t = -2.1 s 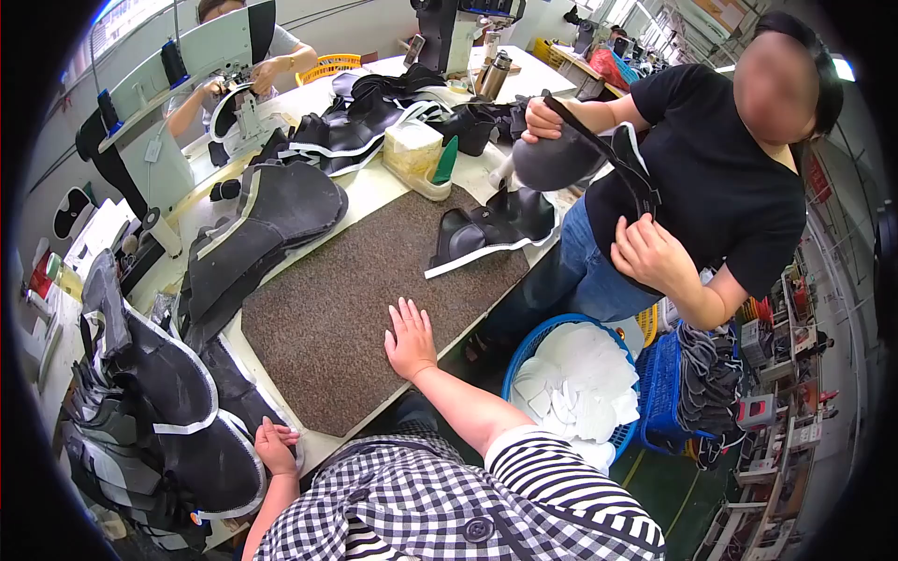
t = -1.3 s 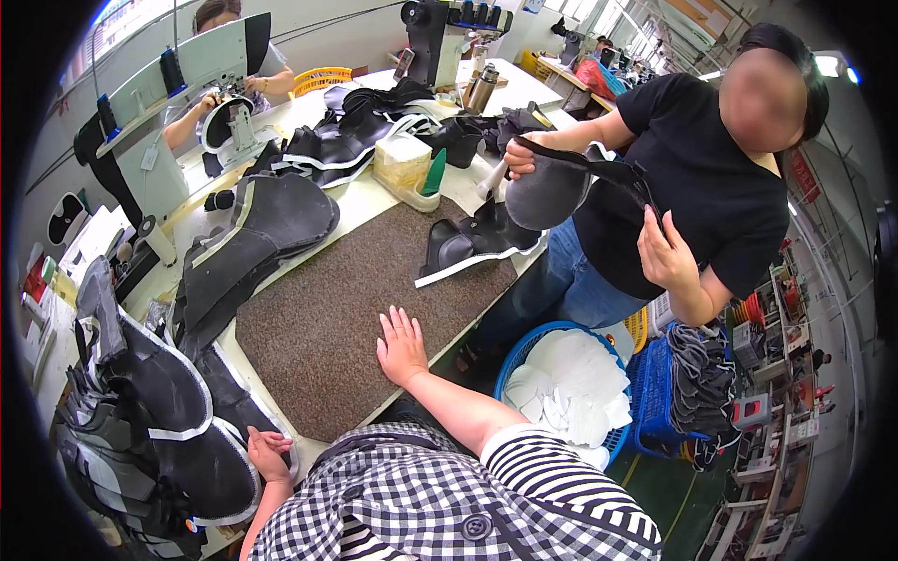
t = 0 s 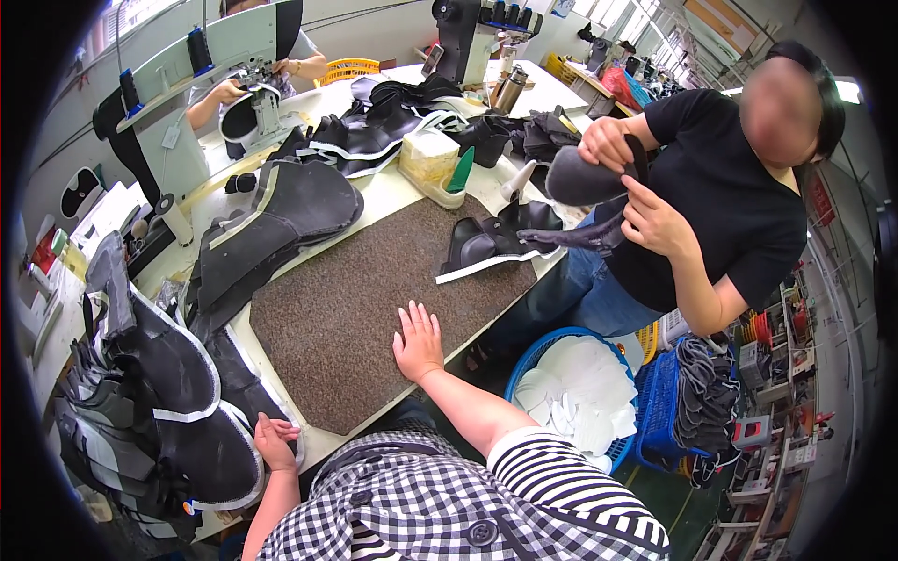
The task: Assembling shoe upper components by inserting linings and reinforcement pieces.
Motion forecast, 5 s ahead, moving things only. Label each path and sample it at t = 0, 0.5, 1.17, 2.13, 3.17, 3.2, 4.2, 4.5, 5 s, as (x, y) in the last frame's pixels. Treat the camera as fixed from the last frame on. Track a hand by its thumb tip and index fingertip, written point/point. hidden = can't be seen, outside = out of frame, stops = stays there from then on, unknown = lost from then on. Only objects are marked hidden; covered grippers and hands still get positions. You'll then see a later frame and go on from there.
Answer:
black boot upper with grey and dark fur lining: (596, 203) (596, 203) (596, 203) (596, 203) (428, 229) (417, 233) (330, 328) (336, 351) (336, 339)
left hand: (258, 414)/(279, 423) (258, 410)/(278, 422) (258, 411)/(277, 423) (284, 403)/(286, 408) (407, 288)/(406, 278) (395, 294)/(394, 280) (327, 339)/(320, 314) (337, 361)/(330, 338) (299, 352)/(305, 330)

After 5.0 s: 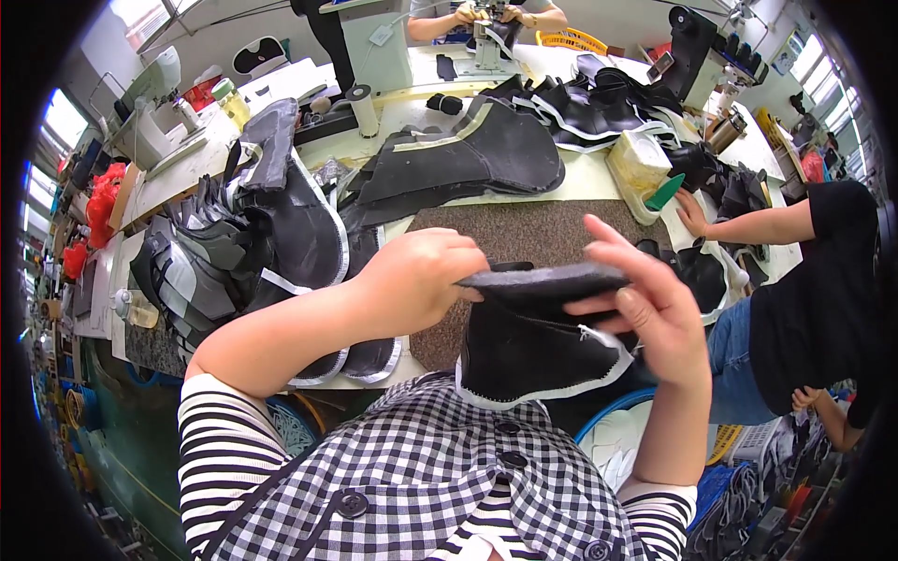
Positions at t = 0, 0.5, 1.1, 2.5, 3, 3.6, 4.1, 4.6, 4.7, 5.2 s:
black boot upper with grey and dark fur lining: (540, 320) (508, 320) (584, 286) (440, 319) (460, 272) (472, 272) (465, 267) (470, 270) (472, 271) (479, 270)
left hand: (458, 292)/(477, 275) (452, 290)/(456, 266) (485, 282)/(479, 259) (422, 284)/(423, 284) (403, 286)/(406, 278) (445, 290)/(439, 295) (418, 276)/(434, 285) (430, 307)/(448, 291) (449, 304)/(443, 284) (467, 262)/(457, 275)
right hand: (606, 305)/(594, 254) (575, 323)/(583, 298) (605, 281)/(637, 254) (530, 292)/(508, 279) (516, 320)/(521, 299) (483, 305)/(472, 300) (481, 316)/(484, 302) stops

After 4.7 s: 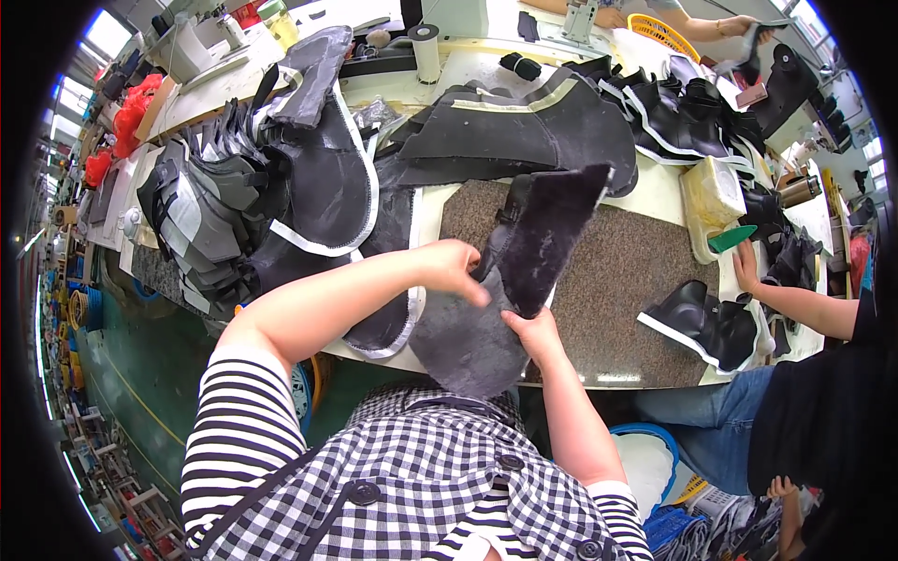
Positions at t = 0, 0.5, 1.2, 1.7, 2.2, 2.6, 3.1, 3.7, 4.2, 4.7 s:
black boot upper with grey and dark fur lining: (511, 283) (512, 278) (506, 283) (501, 334) (492, 320) (483, 321) (483, 324) (482, 319) (501, 322) (486, 324)
left hand: (474, 296)/(472, 270) (504, 251)/(489, 260) (479, 261)/(462, 260) (481, 380)/(471, 379) (446, 325)/(446, 307) (438, 309)/(437, 301) (436, 316)/(436, 308) (439, 309)/(435, 291) (446, 316)/(440, 298) (434, 310)/(436, 297)
right hand: (501, 314)/(509, 298) (499, 314)/(508, 294) (498, 311)/(505, 296) (544, 345)/(545, 315) (497, 342)/(498, 330) (473, 309)/(470, 295) (482, 308)/(478, 295) (477, 304)/(482, 289) (464, 320)/(463, 316) (458, 301)/(454, 288)

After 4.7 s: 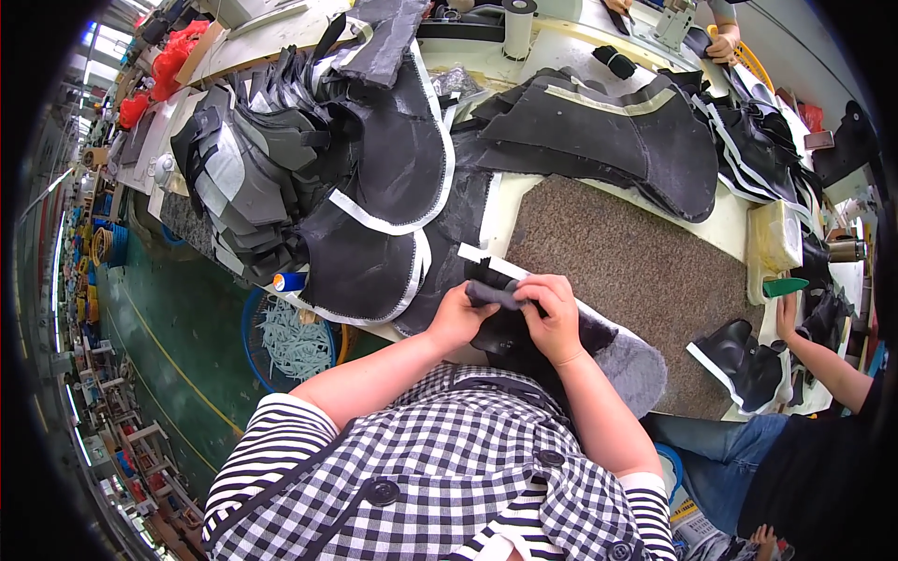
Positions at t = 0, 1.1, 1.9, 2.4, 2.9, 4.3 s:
black boot upper with grey and dark fur lining: (547, 330) (554, 337) (555, 338) (558, 342) (556, 348) (528, 326)
left hand: (494, 305)/(499, 291) (539, 315)/(560, 274) (519, 313)/(519, 286) (575, 345)/(595, 322) (582, 340)/(591, 324) (567, 318)/(589, 306)
right hand: (524, 302)/(524, 289) (559, 330)/(578, 313) (592, 337)/(608, 331) (604, 402)/(621, 393) (622, 392)/(635, 394) (580, 363)/(582, 351)

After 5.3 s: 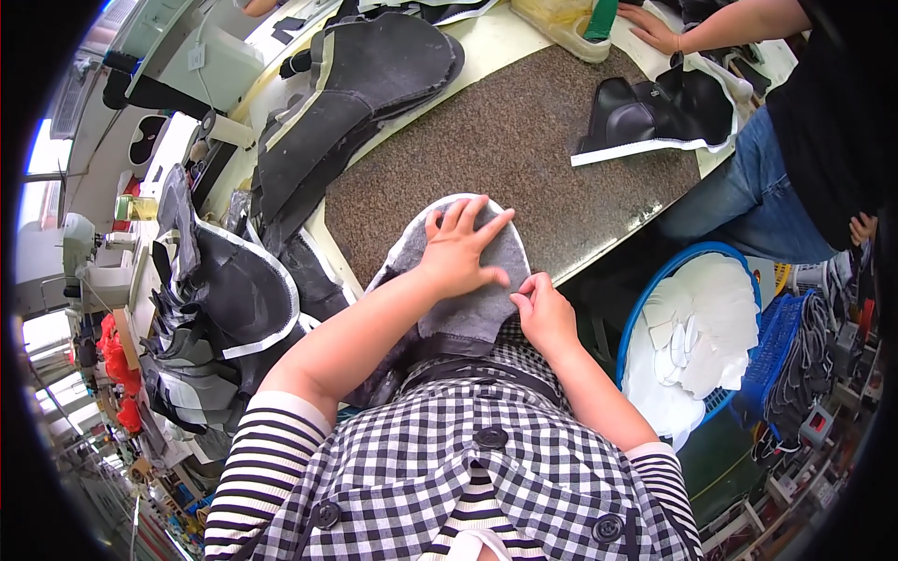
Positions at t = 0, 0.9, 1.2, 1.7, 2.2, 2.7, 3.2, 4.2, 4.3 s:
black boot upper with grey and dark fur lining: (435, 302) (432, 287) (463, 272) (481, 270) (454, 251) (402, 240) (431, 232) (430, 285) (426, 316)
left hand: (506, 287)/(510, 218) (452, 221)/(471, 219) (506, 173)/(508, 147) (489, 254)/(482, 219) (491, 231)/(502, 222) (494, 254)/(497, 235) (397, 265)/(420, 248) (410, 366)/(381, 334) (400, 358)/(345, 332)
right hand: (515, 297)/(528, 288) (520, 242)/(533, 234) (547, 254)/(562, 244) (553, 210)/(567, 152) (532, 250)/(522, 238) (533, 264)/(524, 241) (499, 286)/(462, 271) (571, 264)/(528, 252) (574, 252)/(530, 243)

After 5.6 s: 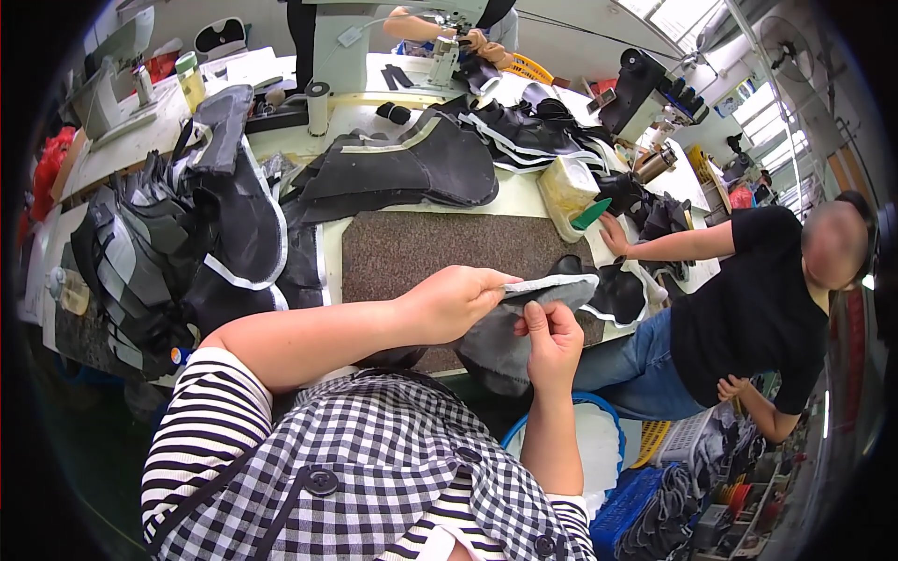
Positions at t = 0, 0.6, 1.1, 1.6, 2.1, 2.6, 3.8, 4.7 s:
black boot upper with grey and dark fur lining: (502, 325) (441, 322) (451, 331) (469, 318) (517, 324) (593, 292) (603, 300) hidden
black boot upper with white edge tape: (236, 189) (236, 189) (236, 189) (236, 189) (236, 189) (236, 189) (241, 191) (415, 283)
left hand: (501, 294)/(518, 283) (495, 315)/(507, 304) (468, 291)/(467, 275) outside outside (562, 531)/(572, 508) (234, 210)/(218, 210) (396, 352)/(415, 311)
right hand: (528, 303)/(525, 319) (522, 320)/(543, 284) (546, 318)/(544, 303) (457, 359)/(484, 322) (540, 357)/(531, 325) (610, 329)/(599, 304) (490, 337)/(479, 321) (441, 322)/(467, 301)

